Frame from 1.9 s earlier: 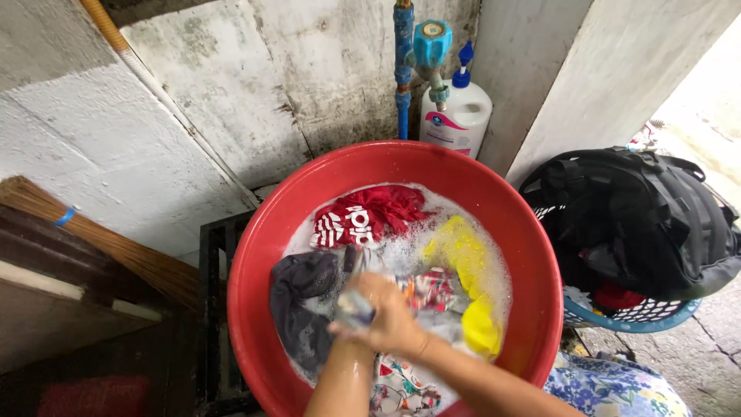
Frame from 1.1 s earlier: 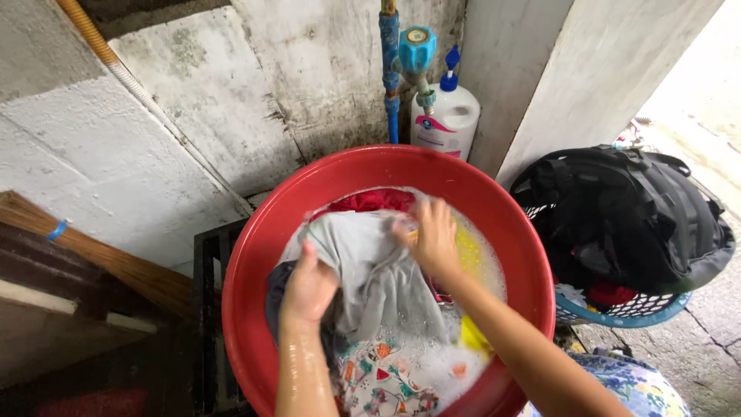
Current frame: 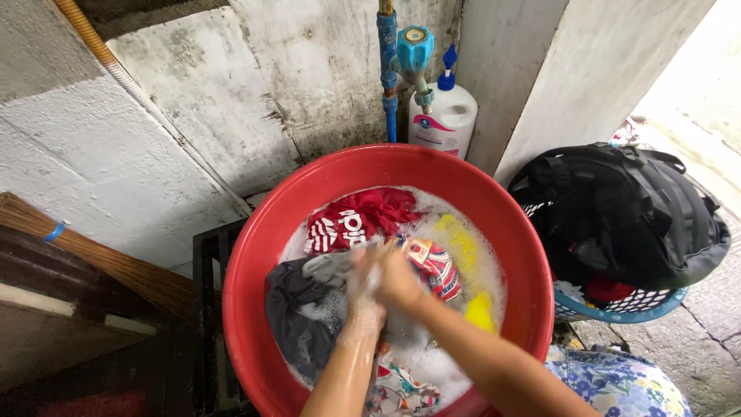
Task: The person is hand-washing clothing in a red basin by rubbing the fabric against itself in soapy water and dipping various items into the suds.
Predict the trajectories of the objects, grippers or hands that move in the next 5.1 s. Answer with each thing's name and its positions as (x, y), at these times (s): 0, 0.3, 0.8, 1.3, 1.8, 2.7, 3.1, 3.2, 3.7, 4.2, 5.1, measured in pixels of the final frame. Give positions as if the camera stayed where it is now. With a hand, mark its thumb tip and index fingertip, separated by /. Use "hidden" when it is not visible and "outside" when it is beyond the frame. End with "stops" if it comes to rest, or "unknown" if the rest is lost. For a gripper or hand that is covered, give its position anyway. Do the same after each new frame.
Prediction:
light gray garment: (353, 272) (386, 280) (393, 274) (396, 253) (370, 272) (410, 247) (409, 249) (402, 251) (348, 218) (385, 274) (399, 258)
left hand: (366, 260)/(376, 251) (377, 256)/(372, 245) (366, 246)/(384, 246) (295, 241)/(326, 219) (392, 245)/(396, 247) (270, 247)/(324, 233) (252, 254)/(319, 230) (261, 253)/(319, 227) (221, 206)/(305, 158) (383, 250)/(394, 245) (379, 251)/(384, 246)
right hand: (360, 268)/(366, 272) (368, 306)/(372, 277) (406, 246)/(416, 215) (453, 236)/(445, 219) (376, 263)/(376, 262) (515, 182)/(504, 185) (513, 181)/(500, 183) (506, 181)/(495, 183) (406, 266)/(418, 219) (382, 263)/(384, 260) (395, 283)/(396, 277)

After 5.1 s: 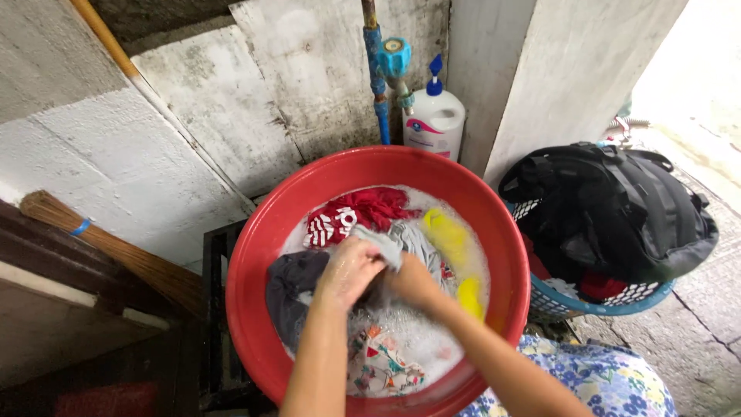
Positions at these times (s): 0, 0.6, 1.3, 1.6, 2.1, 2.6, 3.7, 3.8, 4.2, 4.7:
light gray garment: (388, 253) (395, 273) (376, 285) (374, 274) (410, 282) (413, 285) (377, 269) (373, 278) (372, 265) (397, 294)
left hand: (368, 246)/(374, 241) (388, 241)/(371, 224) (344, 241)/(354, 240) (352, 244)/(354, 231) (365, 239)/(380, 233) (364, 247)/(381, 243) (347, 245)/(364, 236) (333, 248)/(356, 240) (307, 250)/(326, 243) (365, 246)/(381, 239)
right hand: (383, 275)/(386, 271) (323, 156)/(330, 178) (393, 265)/(400, 225) (397, 271)/(398, 242) (346, 290)/(357, 276) (369, 274)/(372, 267) (360, 282)/(356, 284) (364, 279)/(359, 279) (432, 206)/(424, 200) (366, 236)/(368, 248)

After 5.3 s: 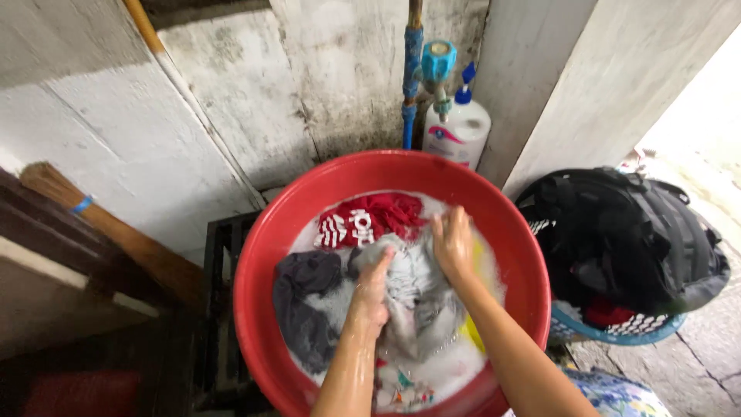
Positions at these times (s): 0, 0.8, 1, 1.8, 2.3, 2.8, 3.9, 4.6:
light gray garment: (411, 290) (410, 304) (422, 290) (401, 293) (359, 287) (393, 288) (389, 277) (379, 229)
left hand: (386, 251)/(393, 247) (382, 257)/(392, 253) (382, 270)/(389, 258) (411, 272)/(387, 241) (271, 258)/(272, 255) (332, 254)/(315, 260) (342, 246)/(348, 254) (287, 219)/(303, 193)
right hand: (434, 217)/(445, 216) (374, 261)/(384, 250) (364, 289)/(367, 284) (447, 230)/(432, 219) (411, 300)/(412, 294) (425, 241)/(426, 239) (446, 233)/(442, 227) (468, 161)/(459, 151)

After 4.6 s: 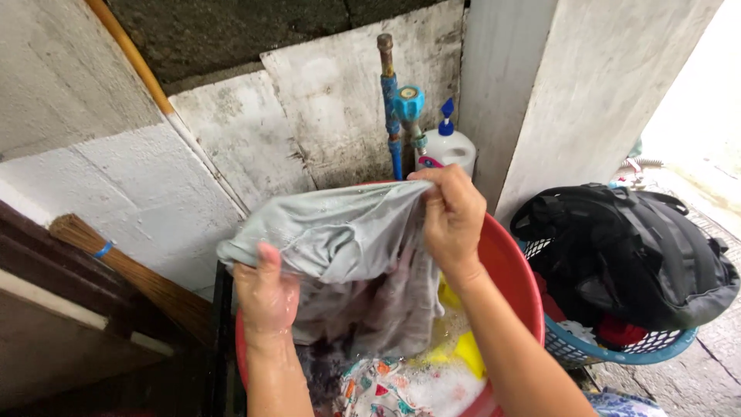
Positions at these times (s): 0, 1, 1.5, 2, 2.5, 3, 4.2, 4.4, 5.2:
light gray garment: (353, 255) (374, 299) (378, 291) (374, 303) (376, 297) (376, 290) (388, 289) (405, 298) (364, 313)
left hand: (271, 249)/(287, 226) (291, 274)/(298, 264) (381, 283)/(380, 285) (348, 286)/(348, 292) (366, 284)/(368, 281) (390, 294)/(380, 280) (325, 281)/(357, 276) (368, 287)/(382, 279) (414, 295)/(404, 287)
right hand: (430, 191)/(420, 183) (449, 254)/(447, 248) (376, 314)/(368, 309) (416, 300)/(415, 298) (402, 322)/(406, 322) (417, 315)/(424, 291) (425, 268)/(440, 221) (437, 289)/(448, 239) (417, 284)/(427, 268)

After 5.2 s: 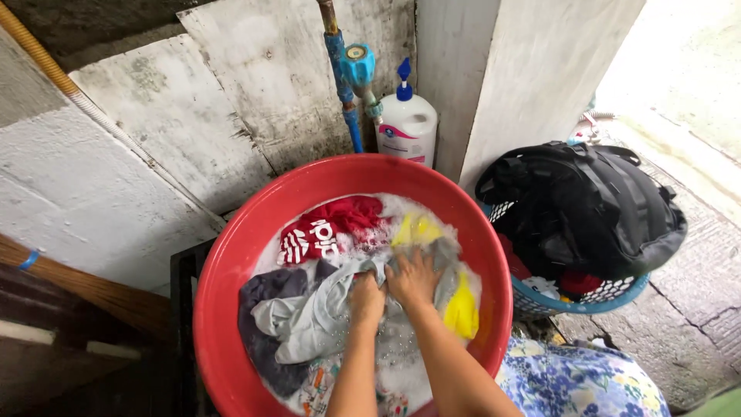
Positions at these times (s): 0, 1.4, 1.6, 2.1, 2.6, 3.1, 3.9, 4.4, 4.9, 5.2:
light gray garment: (336, 307) (357, 280) (387, 319) (384, 308) (346, 290) (369, 301) (372, 306) (368, 301) (395, 285) (392, 298)
left hand: (387, 283)/(376, 276) (323, 243)/(336, 233) (331, 272)/(350, 263) (349, 276)/(365, 268) (286, 273)/(314, 253) (346, 273)/(370, 270) (348, 267)/(358, 263) (362, 278)/(369, 277) (382, 276)/(392, 282) (354, 277)/(381, 277)
right hand: (387, 272)/(397, 255) (373, 258)/(367, 252) (321, 326)/(323, 318) (345, 311)/(346, 308) (376, 291)/(383, 269) (332, 317)/(339, 307) (380, 277)/(380, 252) (363, 276)/(365, 268) (412, 239)/(415, 233) (339, 303)/(350, 316)

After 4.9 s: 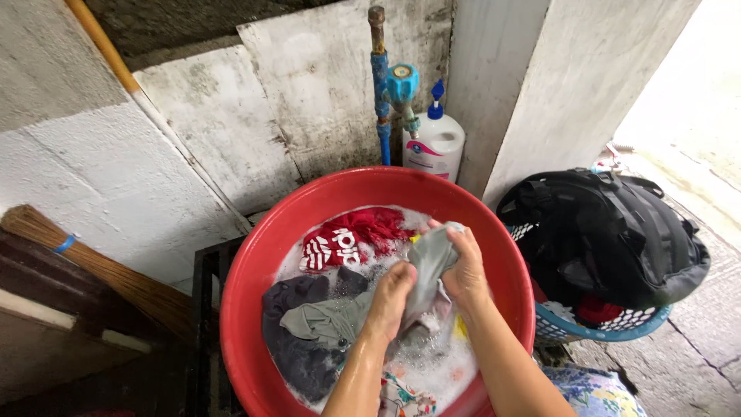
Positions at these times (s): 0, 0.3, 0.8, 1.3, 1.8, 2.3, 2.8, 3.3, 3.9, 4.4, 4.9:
light gray garment: (423, 278) (416, 291) (408, 304) (394, 312) (404, 307) (413, 296) (422, 290) (399, 295) (421, 296) (421, 298) (393, 294)
left hand: (409, 269)/(417, 275) (379, 268)/(405, 271) (407, 274)/(416, 279) (413, 301)/(402, 301) (369, 281)/(358, 273) (350, 278)/(353, 272) (383, 266)/(394, 267) (362, 258)/(379, 259) (374, 271)/(387, 271) (376, 275)/(390, 276) (344, 257)/(342, 264)
right hand: (445, 233)/(447, 227) (366, 292)/(375, 306) (414, 266)/(404, 271) (415, 347)/(440, 334) (449, 271)/(447, 265) (472, 240)/(471, 238) (374, 264)/(382, 268) (408, 245)/(414, 245) (361, 312)/(376, 293) (376, 298)/(374, 293) (426, 234)/(418, 246)

